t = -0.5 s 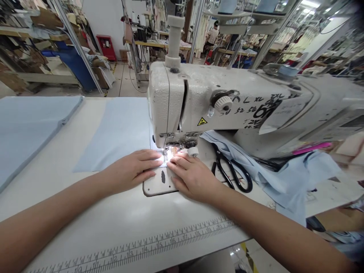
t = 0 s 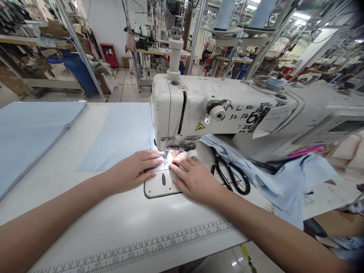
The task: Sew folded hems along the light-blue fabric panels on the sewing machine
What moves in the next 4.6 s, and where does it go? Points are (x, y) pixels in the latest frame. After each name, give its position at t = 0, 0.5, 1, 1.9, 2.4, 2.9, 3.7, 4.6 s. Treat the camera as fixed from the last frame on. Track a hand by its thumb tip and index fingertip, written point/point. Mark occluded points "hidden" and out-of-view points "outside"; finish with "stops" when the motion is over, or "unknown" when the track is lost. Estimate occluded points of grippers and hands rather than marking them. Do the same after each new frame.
light-blue fabric panel: (119, 135) (126, 136) (114, 220) (131, 237) (138, 222) (145, 213) (138, 220) (137, 226)
left hand: (155, 173)/(164, 163) (117, 134)/(116, 130) (114, 234)/(93, 251) (163, 194)/(164, 173) (161, 188)/(167, 169) (160, 189)/(168, 171) stops
right hand: (173, 178)/(169, 166) (181, 172)/(176, 165) (171, 193)/(167, 174) (170, 192)/(164, 174) (172, 186)/(168, 171) (175, 186)/(170, 171) (182, 174)/(177, 169) (176, 188)/(170, 175)

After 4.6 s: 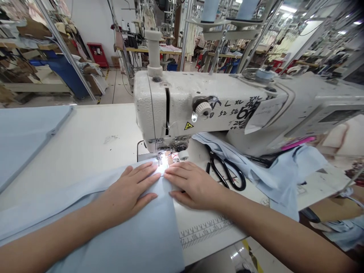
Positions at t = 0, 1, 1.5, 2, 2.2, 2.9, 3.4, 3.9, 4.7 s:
light-blue fabric panel: (131, 235) (119, 232) (116, 236) (132, 219) (126, 245) hidden hidden hidden hidden
black scissors: (222, 166) (222, 166) (216, 168) (216, 167) (223, 179) outside outside outside outside
left hand: (155, 193)/(162, 175) (152, 178)/(158, 162) (149, 175)/(157, 165) (148, 153)/(144, 147) (140, 167)/(139, 164) outside outside outside outside
right hand: (171, 191)/(164, 177) (169, 186)/(164, 168) (216, 172)/(216, 170) (230, 185)/(225, 170) (239, 198)/(233, 186) unknown

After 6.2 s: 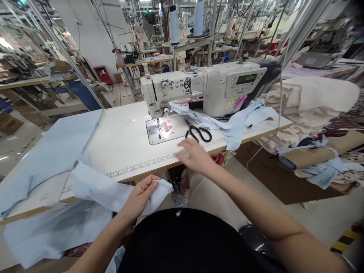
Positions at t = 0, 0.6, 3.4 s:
light-blue fabric panel: (97, 193) (104, 215) (55, 239)
light-blue fabric panel: (56, 148) (56, 148) (23, 165)
left hand: (159, 181)/(160, 184) (149, 203)/(143, 209) (61, 147)/(60, 148)
right hand: (177, 156)/(178, 151) (186, 177)/(191, 182) unknown

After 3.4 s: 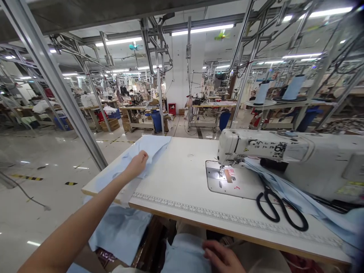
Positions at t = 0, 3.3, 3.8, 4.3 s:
light-blue fabric panel: (130, 161) (208, 197) stops

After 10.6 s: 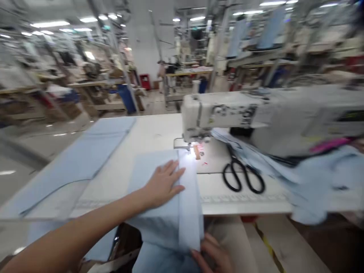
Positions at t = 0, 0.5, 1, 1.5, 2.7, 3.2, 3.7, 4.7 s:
light-blue fabric panel: (155, 201) (162, 194) (161, 187) (160, 185) (157, 180) (161, 171) stops
light-blue fabric strip: (189, 201) (192, 201) (193, 198) (192, 198) (189, 189) (192, 195) stops
left hand: (185, 186)/(185, 169) (184, 182)/(186, 166) (186, 185)/(187, 170) (191, 200)/(198, 188) (188, 169)/(193, 159) (190, 186)/(196, 176) (188, 187)/(197, 181) (189, 179)/(194, 169)

